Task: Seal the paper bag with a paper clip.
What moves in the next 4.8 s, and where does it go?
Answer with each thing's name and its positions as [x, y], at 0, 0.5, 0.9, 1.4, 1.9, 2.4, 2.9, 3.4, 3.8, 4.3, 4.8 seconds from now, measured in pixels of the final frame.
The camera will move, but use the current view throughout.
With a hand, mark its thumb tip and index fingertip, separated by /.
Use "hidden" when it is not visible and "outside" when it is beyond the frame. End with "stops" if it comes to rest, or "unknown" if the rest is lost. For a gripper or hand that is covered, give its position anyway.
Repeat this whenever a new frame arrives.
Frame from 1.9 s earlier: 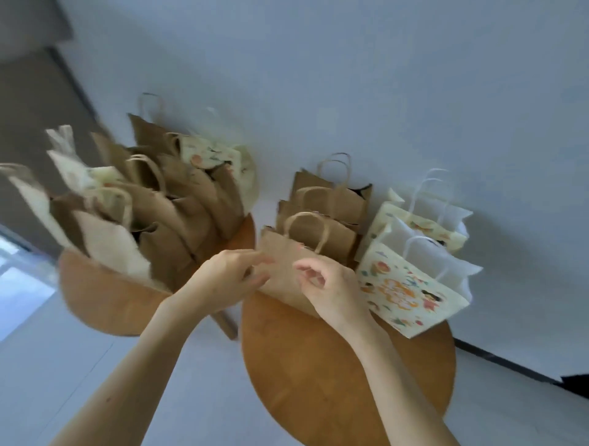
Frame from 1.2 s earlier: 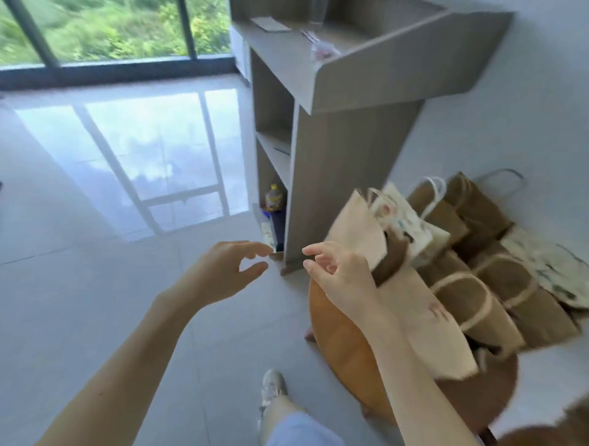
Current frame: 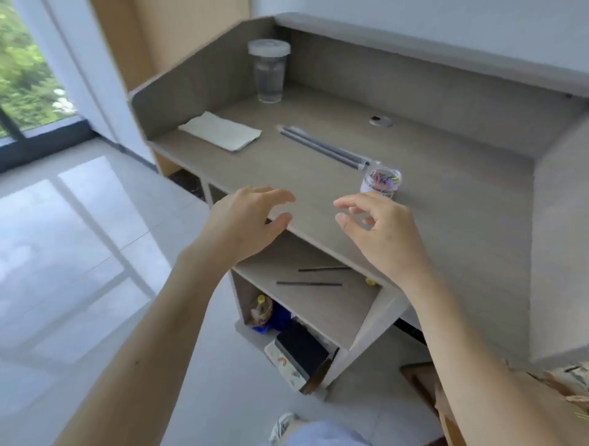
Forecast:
red paper clip: hidden hidden hidden hidden hidden [397, 171] [380, 152] [387, 160] [567, 347] hidden hidden
left hand: [290, 208]/[297, 193] [351, 153]/[358, 149] [362, 153]/[372, 149] [358, 161]/[370, 156] [361, 164]/[373, 158] [356, 167]/[371, 161] [371, 161]/[376, 162] [380, 152]/[386, 166] [497, 309]/[505, 326] outside unknown
right hand: [339, 214]/[333, 202] [389, 172]/[386, 166] [384, 170]/[379, 170] [377, 165]/[382, 175] [384, 167]/[383, 174] [406, 161]/[400, 165] [389, 150]/[383, 145] [387, 164]/[383, 160] [555, 352]/[562, 366] unknown

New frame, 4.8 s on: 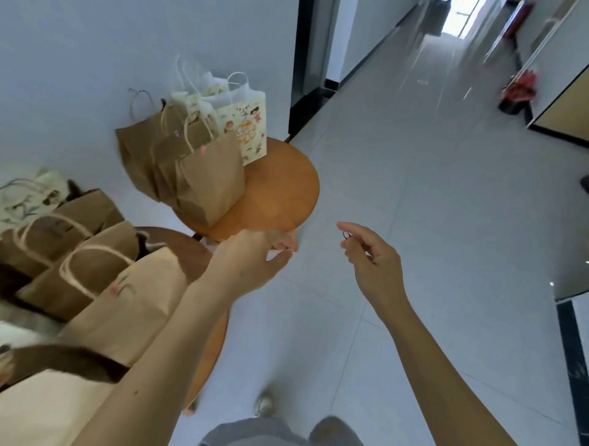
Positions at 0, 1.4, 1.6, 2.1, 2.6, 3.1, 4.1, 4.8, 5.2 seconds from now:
red paper clip: [346, 235] [277, 77] [268, 81] [245, 88] [235, 96] [230, 97] [230, 99] [230, 103] [230, 98]
left hand: [289, 250]/[294, 244] [261, 95]/[259, 98] [253, 99]/[247, 99] [233, 106]/[217, 92] [226, 106]/[219, 106] [229, 105]/[228, 109] [227, 105]/[229, 108] [228, 108]/[229, 110] [222, 100]/[225, 101]
right hand: [348, 238]/[337, 225] [278, 77]/[277, 74] [268, 82]/[267, 78] [244, 89]/[243, 87] [237, 95]/[238, 101] [230, 95]/[229, 97] [229, 96]/[229, 98] [229, 101]/[228, 104] [233, 95]/[233, 97]

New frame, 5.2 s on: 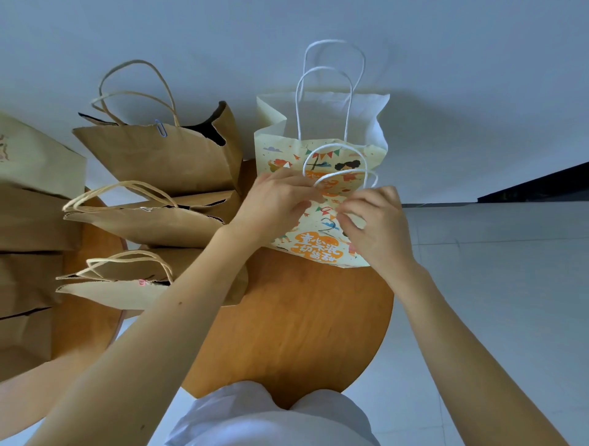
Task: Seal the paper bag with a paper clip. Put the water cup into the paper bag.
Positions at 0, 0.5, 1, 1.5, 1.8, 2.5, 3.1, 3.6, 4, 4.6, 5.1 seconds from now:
red paper clip: [329, 205] [324, 217] [351, 267] [328, 433] outside [109, 407] outside hidden hidden hidden hidden
cartoon-printed paper bag marked 2: [320, 230] [321, 234] [342, 275] [327, 397] [256, 430] [175, 368] [168, 363] stops
left hand: [307, 199]/[317, 199] [298, 201]/[301, 189] [312, 247]/[314, 241] [285, 416]/[287, 401] outside [80, 394]/[94, 374] outside unknown
right hand: [339, 207]/[340, 205] [376, 236]/[373, 225] [418, 288]/[414, 277] [405, 432]/[400, 409] outside/[309, 439] [188, 405]/[199, 385] outside outside unknown

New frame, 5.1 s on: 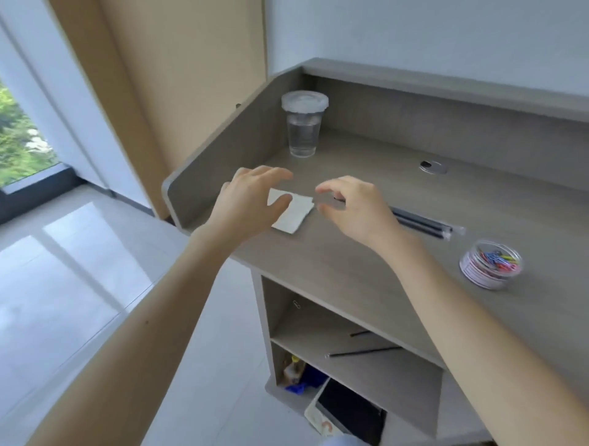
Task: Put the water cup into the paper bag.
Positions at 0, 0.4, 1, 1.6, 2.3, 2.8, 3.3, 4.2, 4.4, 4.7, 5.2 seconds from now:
clear lidded water cup: [304, 123] [304, 123] [301, 122] [341, 133] outside hidden hidden hidden hidden hidden outside
left hand: [288, 194]/[291, 174] [287, 127]/[289, 108] [284, 120]/[287, 102] [302, 129]/[307, 111] [547, 405]/[581, 369] unknown
right hand: [320, 205]/[315, 190] [305, 125]/[311, 102] [285, 115]/[299, 93] [328, 124]/[345, 101] outside unknown

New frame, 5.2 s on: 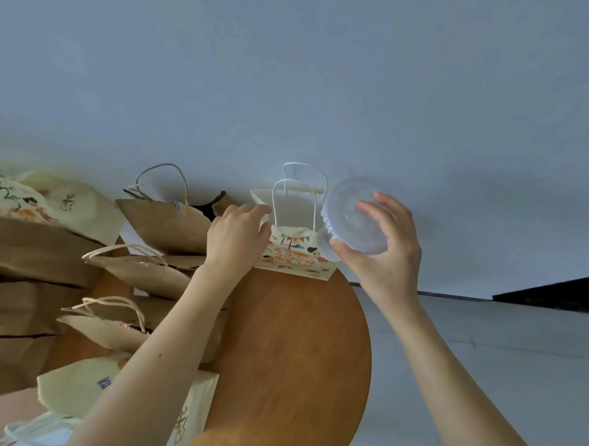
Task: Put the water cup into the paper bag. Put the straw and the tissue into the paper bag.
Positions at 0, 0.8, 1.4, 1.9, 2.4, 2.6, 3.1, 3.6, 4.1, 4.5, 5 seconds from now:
cartoon-printed paper bag marked 4: [294, 237] [293, 226] [297, 232] [297, 241] [303, 238] [308, 232] [295, 239] stops
clear lidded water cup: [354, 219] [332, 184] [289, 224] [294, 245] [307, 255] [309, 249] hidden hidden hidden hidden hidden
left hand: [264, 217]/[267, 203] [290, 253]/[270, 187] [288, 250]/[262, 185] [295, 254]/[264, 189] [292, 256]/[267, 191] [294, 252]/[270, 192] [256, 224]/[255, 199] outside unknown
right hand: [337, 236]/[355, 205] [317, 200]/[336, 176] [281, 241]/[284, 212] [294, 264]/[289, 237] [310, 269]/[302, 242] [309, 253]/[308, 232] [319, 230]/[316, 203] outside unknown

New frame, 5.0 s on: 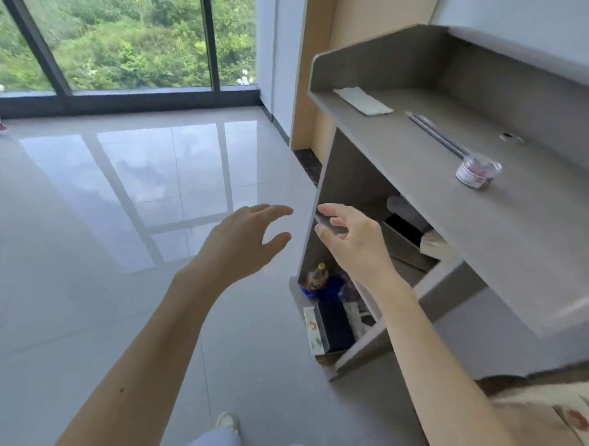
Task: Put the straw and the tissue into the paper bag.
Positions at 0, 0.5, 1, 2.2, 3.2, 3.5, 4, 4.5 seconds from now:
wrapped black straw: [436, 136] [436, 136] [436, 136] [410, 157] [344, 329] outside hidden hidden
white tissue: [363, 101] [363, 101] [363, 101] [361, 102] [361, 302] outside hidden hidden
left hand: [289, 230]/[294, 205] [332, 122]/[340, 112] [375, 113]/[387, 106] [370, 96]/[366, 106] [378, 306]/[387, 320] outside unknown
right hand: [316, 222]/[318, 200] [357, 121]/[360, 113] [398, 114]/[403, 109] [406, 121]/[406, 124] [401, 313]/[398, 304] outside unknown

